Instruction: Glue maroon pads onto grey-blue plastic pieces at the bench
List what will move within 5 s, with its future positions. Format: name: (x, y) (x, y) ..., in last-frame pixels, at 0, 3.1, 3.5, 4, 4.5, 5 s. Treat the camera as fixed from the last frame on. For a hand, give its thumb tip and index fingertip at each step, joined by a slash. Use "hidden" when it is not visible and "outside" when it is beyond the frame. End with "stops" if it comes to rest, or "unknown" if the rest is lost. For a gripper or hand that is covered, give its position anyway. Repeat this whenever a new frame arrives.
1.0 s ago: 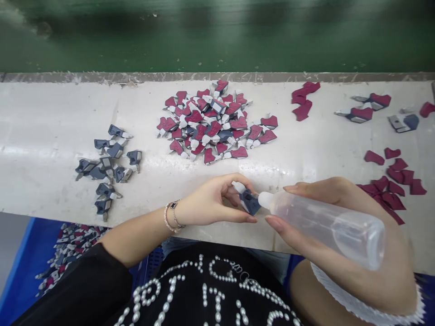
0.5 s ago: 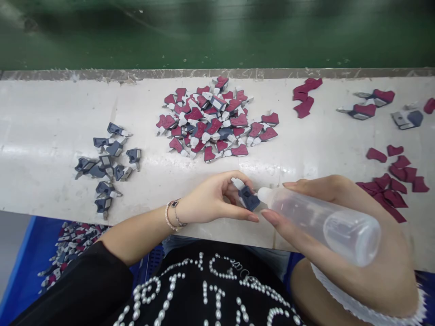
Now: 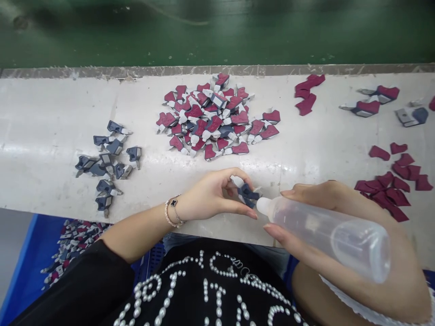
clear plastic glue bottle: (326, 234) (360, 212) (289, 174) (280, 173) stops
maroon pad: hidden hidden hidden (329, 196) (312, 193) (313, 203)
left hand: (260, 220)/(251, 191) (258, 225)/(249, 192) (255, 225)/(245, 189) (256, 207)/(249, 187) (256, 206)/(249, 187) (255, 202)/(246, 183)
right hand: (269, 225)/(289, 210) (317, 214)/(342, 190) (271, 178)/(284, 160) (328, 197)/(335, 195) (307, 192)/(314, 192) (312, 203)/(305, 204)

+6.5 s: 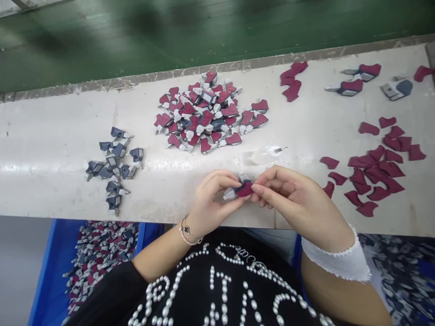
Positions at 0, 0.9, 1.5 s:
grey-blue plastic piece: (239, 187) (244, 198) (243, 200)
maroon pad: (245, 190) (247, 204) (247, 206)
left hand: (248, 199)/(241, 187) (253, 216)/(247, 199) (251, 215)/(245, 201)
right hand: (251, 184)/(254, 189) (254, 193)/(256, 205) (252, 197)/(256, 211)

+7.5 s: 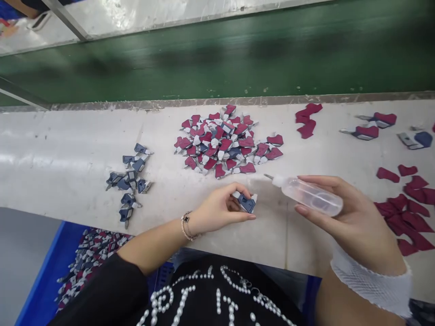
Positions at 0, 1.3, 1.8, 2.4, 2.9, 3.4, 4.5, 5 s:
clear plastic glue bottle: (309, 195) (286, 198) (286, 198) (289, 196) (323, 208) (316, 212) (306, 217) (308, 221)
left hand: (257, 220)/(248, 199) (256, 217)/(248, 199) (257, 221)/(248, 198) (264, 233)/(245, 201) (257, 209)/(248, 191) (265, 221)/(254, 198) stops

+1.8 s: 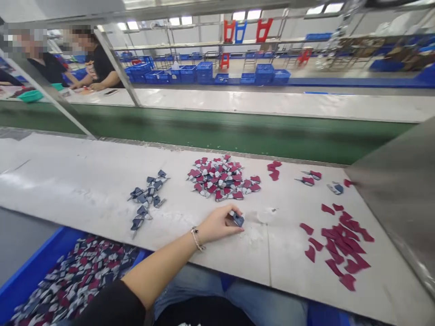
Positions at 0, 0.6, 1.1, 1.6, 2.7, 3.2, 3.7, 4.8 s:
clear plastic glue bottle: (265, 216) (267, 214) (281, 213) (274, 208) (272, 215) (273, 218) (270, 218) (280, 223)
left hand: (246, 232)/(240, 217) (249, 227)/(238, 212) (246, 218)/(240, 208) (251, 225)/(244, 213) (250, 227)/(245, 215) (250, 228)/(245, 215) stops

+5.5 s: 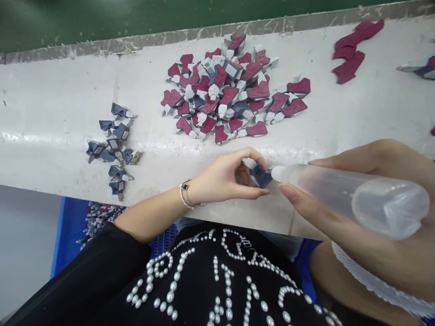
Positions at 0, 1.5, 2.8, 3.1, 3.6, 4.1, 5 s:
clear plastic glue bottle: (353, 197) hidden (284, 165) stops
grey-blue plastic piece: (260, 175) (256, 173) (230, 187) (225, 200) (259, 206) (266, 203) (274, 225)
maroon pad: hidden hidden hidden outside (378, 179) (271, 211) (281, 235)
left hand: (270, 195)/(264, 171) (269, 192)/(258, 168) (248, 208)/(225, 182) (243, 212)/(224, 192) (275, 220)/(254, 198) (281, 215)/(267, 201) (291, 255)/(281, 232)
right hand: (291, 187)/(316, 181) (396, 203)/(400, 157) (397, 138)/(398, 129) (425, 111)/(428, 104) (394, 177)/(373, 170) (280, 214)/(278, 209) (287, 230)/(278, 227)

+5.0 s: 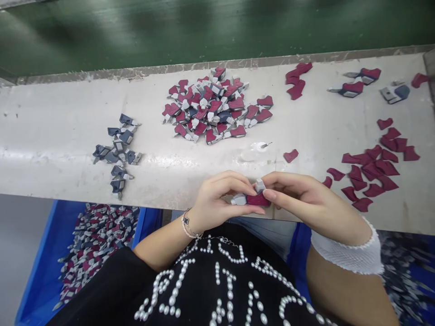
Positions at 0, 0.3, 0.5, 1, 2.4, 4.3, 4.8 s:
grey-blue plastic piece: (251, 194) (250, 197) (250, 197) (253, 206) (248, 193) (221, 102) hidden
maroon pad: (257, 200) (256, 203) (255, 203) (257, 214) (249, 199) (223, 106) hidden
left hand: (266, 216)/(256, 196) (262, 217)/(256, 199) (261, 220)/(255, 200) (264, 235)/(256, 210) (250, 203)/(247, 190) (234, 89)/(223, 111) (128, 116)/(123, 114)
right hand: (260, 193)/(256, 197) (258, 191)/(261, 201) (260, 195)/(257, 201) (267, 209)/(247, 199) (257, 201)/(245, 194) unknown

